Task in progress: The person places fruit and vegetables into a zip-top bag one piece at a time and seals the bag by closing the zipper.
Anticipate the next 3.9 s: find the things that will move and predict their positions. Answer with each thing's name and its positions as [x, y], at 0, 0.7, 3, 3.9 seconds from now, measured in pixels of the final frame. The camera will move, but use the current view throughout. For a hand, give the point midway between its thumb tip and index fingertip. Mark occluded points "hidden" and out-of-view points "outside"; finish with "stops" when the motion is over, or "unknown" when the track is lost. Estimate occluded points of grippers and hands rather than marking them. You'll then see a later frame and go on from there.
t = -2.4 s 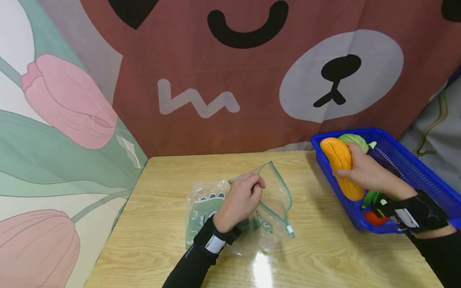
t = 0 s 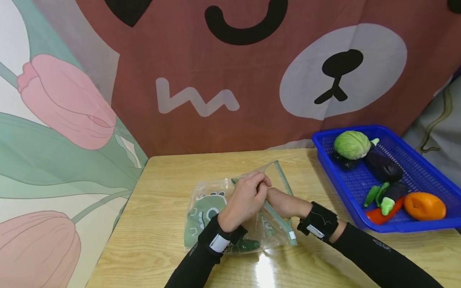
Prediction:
slim dark eggplant with green stem: [393, 197] [393, 197] hidden [365, 163]

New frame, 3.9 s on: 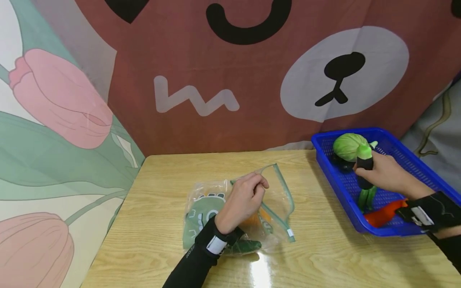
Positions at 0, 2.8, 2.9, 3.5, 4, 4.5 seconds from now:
right hand: [358, 168] [254, 201] [256, 198] [299, 179] [331, 156] [346, 139]

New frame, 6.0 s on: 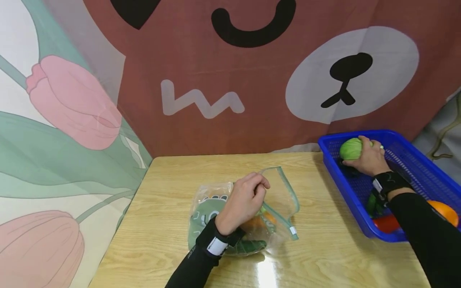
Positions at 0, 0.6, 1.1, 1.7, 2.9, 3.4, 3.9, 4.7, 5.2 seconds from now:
green cabbage: [353, 150] [354, 150] [332, 156] [296, 188] hidden hidden [225, 194] stops
right hand: [355, 149] [356, 148] [333, 154] [295, 188] [256, 193] unknown

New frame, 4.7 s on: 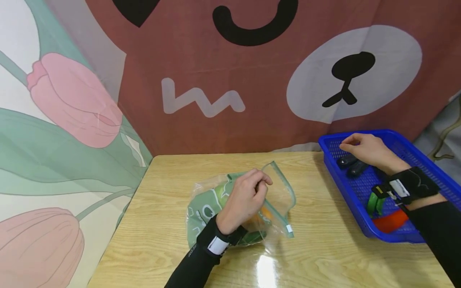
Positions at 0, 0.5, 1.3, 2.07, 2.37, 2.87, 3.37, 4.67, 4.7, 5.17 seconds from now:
plump purple eggplant: hidden hidden [382, 162] [385, 167] [386, 166] [375, 158] [349, 152] [276, 185] [275, 187] [268, 201]
right hand: [342, 144] [371, 149] [383, 166] [389, 176] [390, 169] [378, 159] [350, 151] [273, 181] [272, 183] [260, 191]

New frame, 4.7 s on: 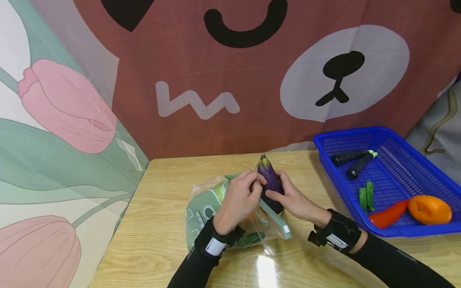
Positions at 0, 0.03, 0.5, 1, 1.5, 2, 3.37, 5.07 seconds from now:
plump purple eggplant: [271, 185] [270, 186] [264, 201] hidden hidden hidden hidden hidden
right hand: [269, 181] [267, 182] [256, 191] [251, 201] [263, 196] [291, 171] [375, 153] unknown

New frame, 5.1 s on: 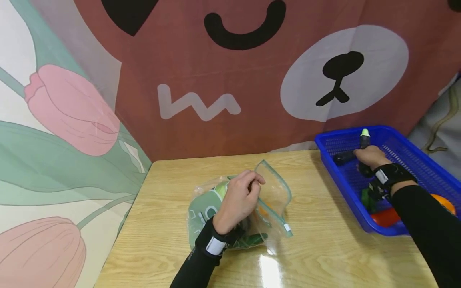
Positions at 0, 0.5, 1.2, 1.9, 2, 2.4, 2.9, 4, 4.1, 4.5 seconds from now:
slim dark eggplant with green stem: hidden [346, 144] [300, 163] [271, 190] [269, 191] [265, 210] hidden [266, 213] stops

